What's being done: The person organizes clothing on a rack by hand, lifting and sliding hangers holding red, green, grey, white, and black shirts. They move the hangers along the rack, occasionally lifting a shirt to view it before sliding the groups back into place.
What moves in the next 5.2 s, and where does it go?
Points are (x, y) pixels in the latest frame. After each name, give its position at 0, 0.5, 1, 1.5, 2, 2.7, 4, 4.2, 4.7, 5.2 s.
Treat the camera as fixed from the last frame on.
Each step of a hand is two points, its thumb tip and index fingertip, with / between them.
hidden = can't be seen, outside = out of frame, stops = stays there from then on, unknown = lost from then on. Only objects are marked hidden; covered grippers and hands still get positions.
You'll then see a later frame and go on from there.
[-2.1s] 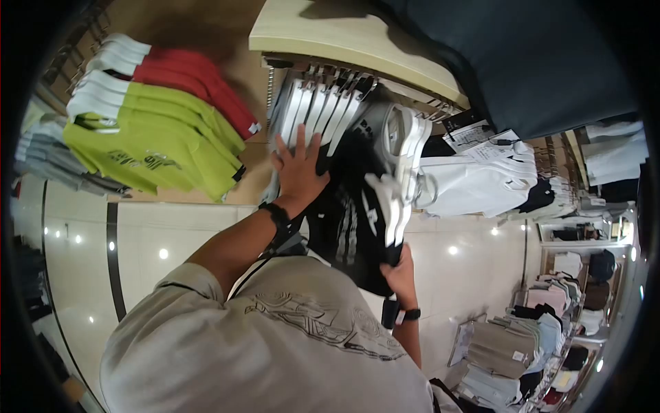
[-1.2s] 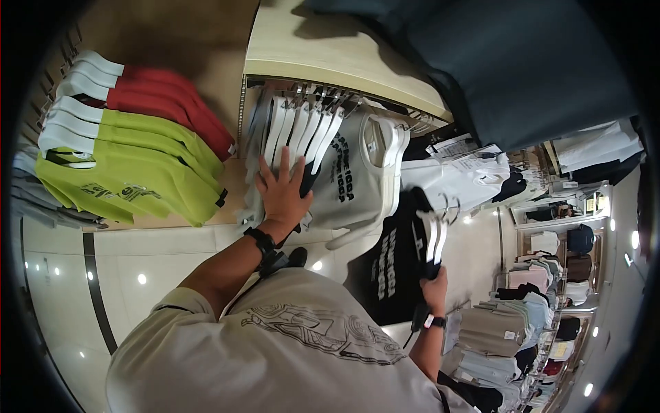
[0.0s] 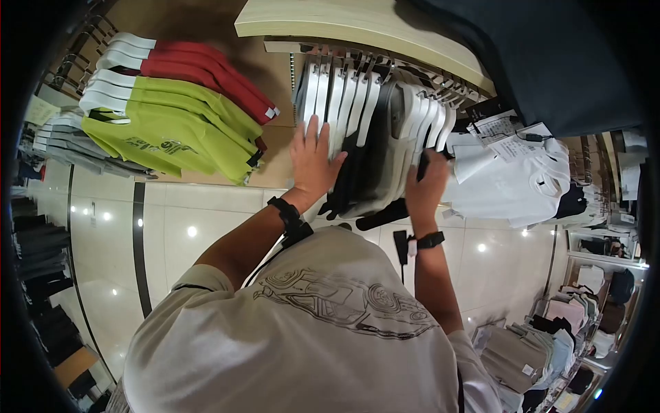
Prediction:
black printed shirts on hangers: (421, 165) (397, 167) stops
black shirts on hangers: (353, 155) (381, 148) (380, 162) (394, 182) (384, 189) (426, 271) (421, 183) (405, 184) (414, 169) (414, 169)
cream shirts on hangers: (334, 124) (334, 124) (334, 124) (334, 124) (334, 124) (334, 124) (334, 124) (334, 124) (334, 124) (347, 160)
left hand: (340, 154)/(326, 124) (382, 164)/(370, 122) (389, 122)/(382, 116) (423, 150)/(417, 148) (361, 142)/(368, 119) (338, 147)/(347, 129) (336, 147)/(342, 128) (329, 148)/(328, 123) (347, 141)/(335, 113) (357, 117)/(354, 114)
right hand: (410, 169)/(423, 151) (398, 186)/(399, 180) (418, 222)/(419, 219) (416, 199)/(436, 181) (414, 229)/(419, 211) (466, 303)/(471, 289) (422, 166)/(439, 145) (408, 165)/(425, 144) (390, 181)/(398, 160) (409, 213)/(409, 205)

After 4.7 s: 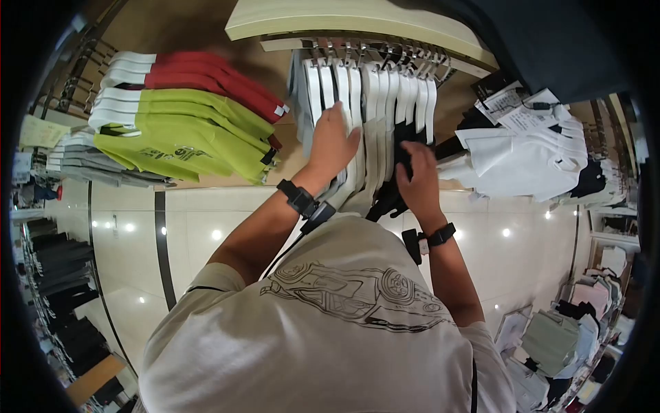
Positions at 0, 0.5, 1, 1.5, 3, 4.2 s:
cream shirts on hangers: (351, 139) (358, 150) (392, 162) (411, 177) (457, 149) (442, 155)
grey shirts on hangers: (309, 114) (309, 114) (309, 114) (309, 114) (309, 114) (311, 137)
left hand: (356, 131)/(341, 104) (364, 106)/(361, 103) (392, 143)/(394, 140) (389, 166)/(392, 154) (335, 141)/(344, 114) (293, 151)/(288, 142)
right hand: (403, 167)/(408, 144) (425, 198)/(425, 190) (419, 196)/(429, 173) (424, 212)/(434, 194) (457, 150)/(468, 138) (419, 264)/(419, 262)

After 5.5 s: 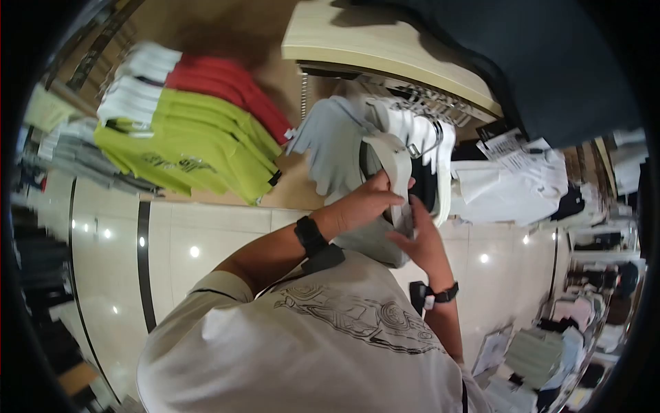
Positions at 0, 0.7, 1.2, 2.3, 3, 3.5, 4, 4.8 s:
black printed shirts on hangers: (418, 170) (418, 170) (418, 170) (395, 185) (430, 197) stops
black shirts on hangers: (429, 181) (429, 181) (429, 181) (406, 195) (419, 197) stops
cream shirts on hangers: (443, 186) (443, 186) (443, 186) (427, 189) (447, 192) stops
grey shirts on hangers: (356, 186) (414, 276) (462, 228) (439, 182) (490, 178) stops
beige printed shirts on hangers: (397, 124) (397, 124) (397, 124) (383, 156) (385, 171) (396, 184) stops
left hand: (399, 202)/(408, 170) (368, 208)/(367, 204) (356, 195)/(355, 192) (386, 168)/(379, 145) (382, 167)/(374, 150) (443, 200)/(449, 183) unknown
right hand: (395, 229)/(415, 196) (450, 308)/(456, 297) (486, 228)/(495, 223) (416, 195)/(447, 183) (424, 256)/(438, 248) (393, 332)/(391, 333) unknown

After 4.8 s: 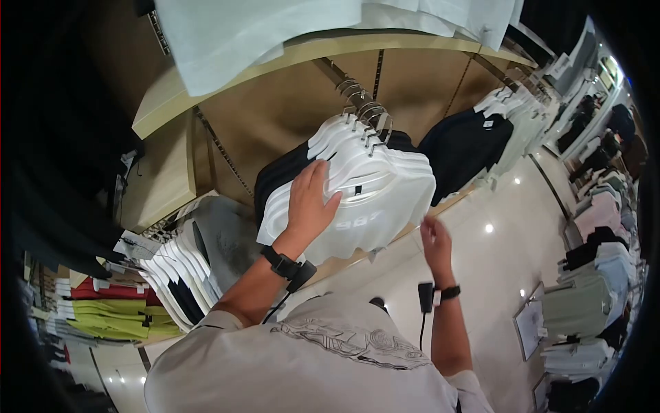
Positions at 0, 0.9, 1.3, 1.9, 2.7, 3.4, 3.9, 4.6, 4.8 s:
white shirts on hangers: (356, 206) (351, 210) (356, 212) (356, 201) (365, 201) (349, 185) (351, 162) (321, 150) (326, 149)
black shirts on hangers: (289, 167) (289, 167) (289, 167) (300, 165) (417, 167) (438, 236) (399, 212) (351, 198) (350, 202)
left hand: (336, 193)/(325, 162) (347, 181)/(336, 162) (338, 178)/(332, 159) (342, 183)/(337, 163) (337, 179)/(335, 161) (322, 157)/(316, 140) (341, 155)/(322, 137) (329, 155)/(310, 135) (326, 153)/(310, 135)
right hand: (423, 230)/(425, 221) (415, 169)/(414, 157) (409, 159)/(407, 143) (365, 145)/(352, 119) (434, 167)/(440, 147) (466, 231)/(469, 219) (434, 183)/(428, 163) (374, 160)/(371, 123) (374, 164)/(368, 121)

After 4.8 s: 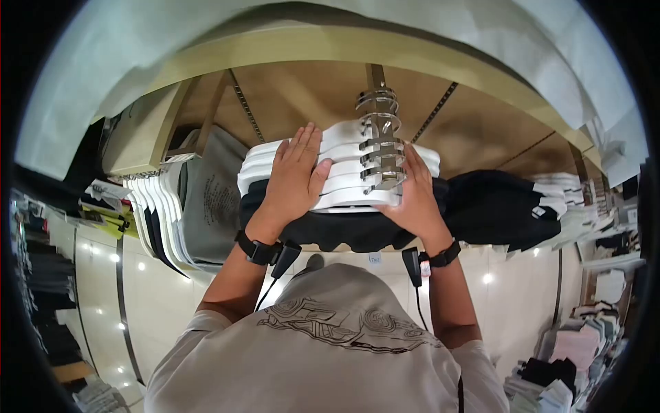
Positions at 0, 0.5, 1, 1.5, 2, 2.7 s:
white shirts on hangers: (338, 150) (397, 146) (407, 151) (407, 157) stops
black shirts on hangers: (335, 222) (374, 207) (373, 209) (399, 230) (423, 246) (423, 246)
left hand: (323, 164)/(317, 132) (325, 165)/(328, 136) (325, 164)/(327, 139) (328, 191)/(322, 169) (489, 250)/(506, 236) (524, 191)/(532, 177)
right hand: (379, 198)/(397, 145) (387, 197)/(409, 145) (384, 203)/(409, 161) (416, 291)/(428, 277) (391, 367)/(388, 365) (366, 367)/(365, 367)

